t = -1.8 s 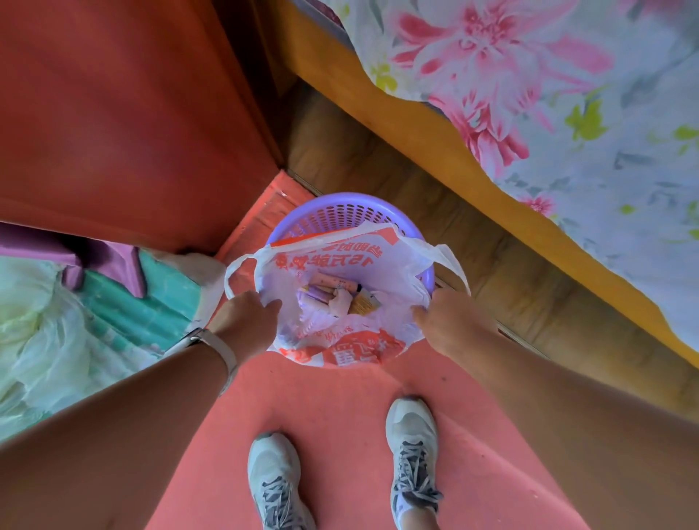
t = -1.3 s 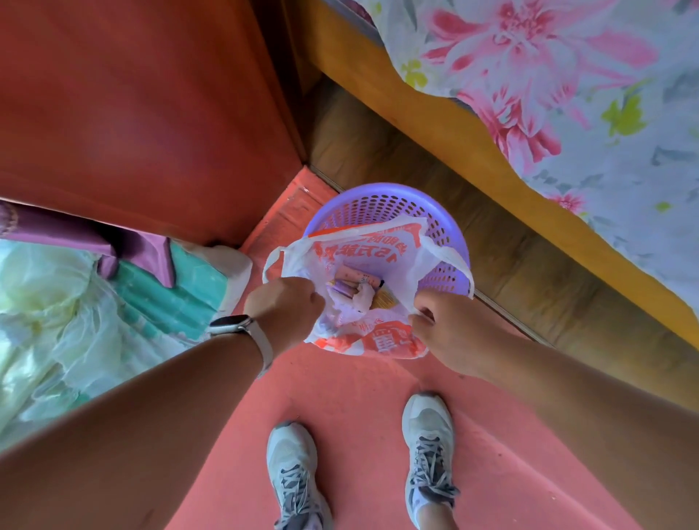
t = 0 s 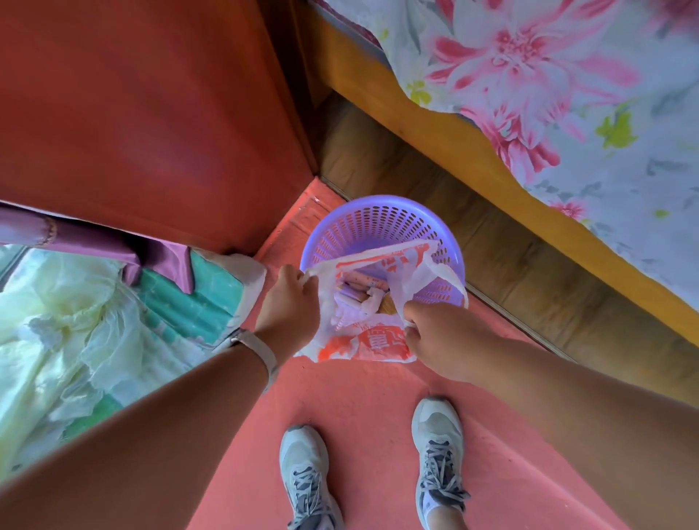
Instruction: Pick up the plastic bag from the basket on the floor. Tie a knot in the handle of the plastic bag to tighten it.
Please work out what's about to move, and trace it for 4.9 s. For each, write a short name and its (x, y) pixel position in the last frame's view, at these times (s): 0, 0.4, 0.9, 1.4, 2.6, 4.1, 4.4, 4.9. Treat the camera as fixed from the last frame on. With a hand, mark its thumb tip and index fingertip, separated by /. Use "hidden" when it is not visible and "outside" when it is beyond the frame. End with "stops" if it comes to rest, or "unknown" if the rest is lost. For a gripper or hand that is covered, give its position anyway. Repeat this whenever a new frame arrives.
white plastic bag with orange print: (366, 304) (376, 299) (381, 286) (404, 294) hidden hidden hidden hidden
left hand: (311, 277)/(304, 282) (296, 279)/(300, 290) (312, 247)/(328, 258) (289, 194)/(306, 225) unknown
right hand: (406, 326)/(418, 331) (465, 320)/(450, 313) (474, 294)/(451, 288) (558, 272)/(540, 272) unknown

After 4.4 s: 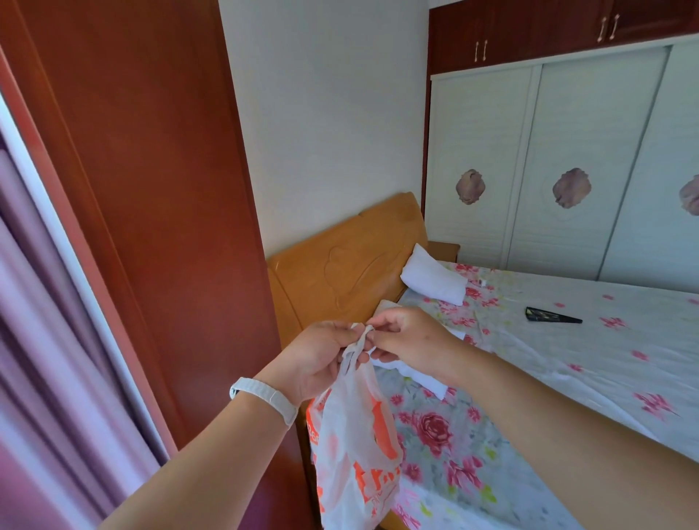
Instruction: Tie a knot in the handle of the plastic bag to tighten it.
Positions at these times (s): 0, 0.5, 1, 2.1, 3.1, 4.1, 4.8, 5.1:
white plastic bag with orange print: (355, 446) (355, 442) (344, 463) (335, 442) (315, 411) (316, 401) (339, 433) (344, 428)
left hand: (364, 329)/(373, 340) (360, 349)/(373, 356) (360, 340)/(363, 359) (340, 319)/(354, 335) (316, 304)/(328, 315) (286, 297)/(296, 303) (267, 370)/(261, 370) (269, 388)/(265, 386)
right hand: (366, 333)/(361, 334) (378, 313)/(373, 320) (394, 305)/(391, 306) (338, 346)/(328, 350) (333, 312)/(323, 321) (350, 289)/(348, 294) (423, 342)/(423, 340) (446, 367)/(444, 361)

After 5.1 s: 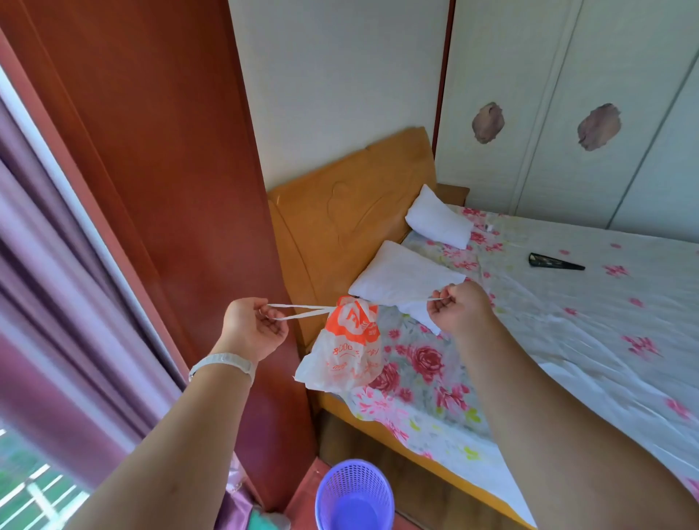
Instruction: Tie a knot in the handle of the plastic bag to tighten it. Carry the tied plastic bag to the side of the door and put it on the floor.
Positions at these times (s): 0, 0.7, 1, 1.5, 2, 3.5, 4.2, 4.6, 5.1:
white plastic bag with orange print: (344, 348) (339, 397) (331, 389) (322, 436) (439, 487) hidden hidden hidden hidden
left hand: (271, 309)/(266, 307) (342, 275)/(357, 282) (339, 276)/(354, 281) (367, 291)/(372, 306) (512, 314)/(522, 332) unknown
right hand: (447, 297)/(446, 290) (356, 265)/(356, 277) (342, 260)/(339, 271) (374, 290)/(370, 297) (478, 393)/(479, 381) unknown

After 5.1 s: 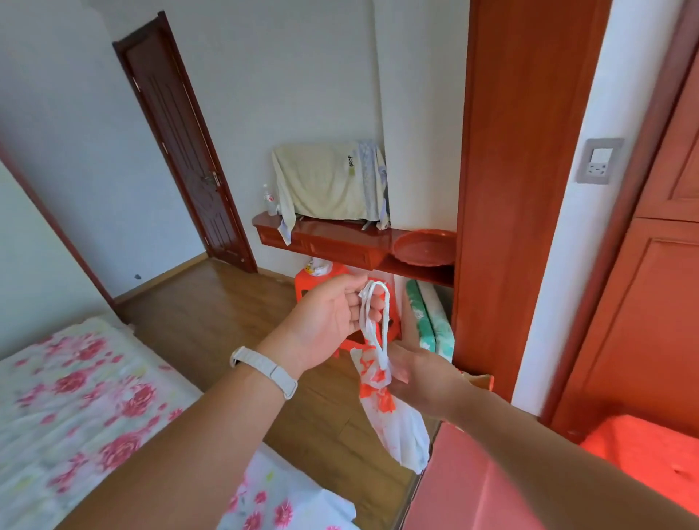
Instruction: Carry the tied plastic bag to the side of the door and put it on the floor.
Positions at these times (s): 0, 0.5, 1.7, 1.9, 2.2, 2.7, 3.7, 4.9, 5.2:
white plastic bag with orange print: (388, 410) (329, 303) (300, 210) (284, 210) (251, 213) (212, 207) (195, 195) (181, 194) (191, 188)
left hand: (367, 279)/(385, 292) (329, 221)/(339, 229) (281, 166)/(289, 171) (266, 167)/(272, 173) (238, 176)/(243, 176) (201, 173)/(206, 173) (184, 170)/(188, 171) (180, 171)/(183, 172) (192, 171)/(195, 173)
right hand: (382, 380)/(376, 358) (336, 298)/(333, 289) (289, 211)/(290, 213) (273, 208)/(275, 211) (251, 211)/(252, 209) (210, 203)/(213, 205) (190, 195)/(193, 197) (184, 195)/(185, 196) (194, 192)/(194, 192)

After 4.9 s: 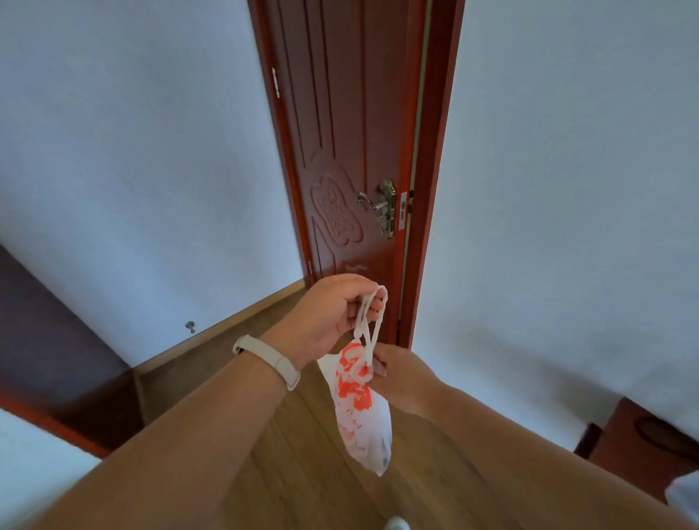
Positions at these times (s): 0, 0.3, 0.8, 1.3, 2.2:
white plastic bag with orange print: (358, 407) (379, 325) (399, 284) (400, 280) (409, 355)
left hand: (374, 287)/(389, 297) (401, 250)/(409, 259) (418, 220)/(424, 225) (420, 240)/(424, 248) (408, 348)/(407, 352)
right hand: (356, 372)/(357, 367) (375, 317)/(376, 320) (397, 279)/(396, 282) (404, 285)/(404, 287) (419, 350)/(426, 344)

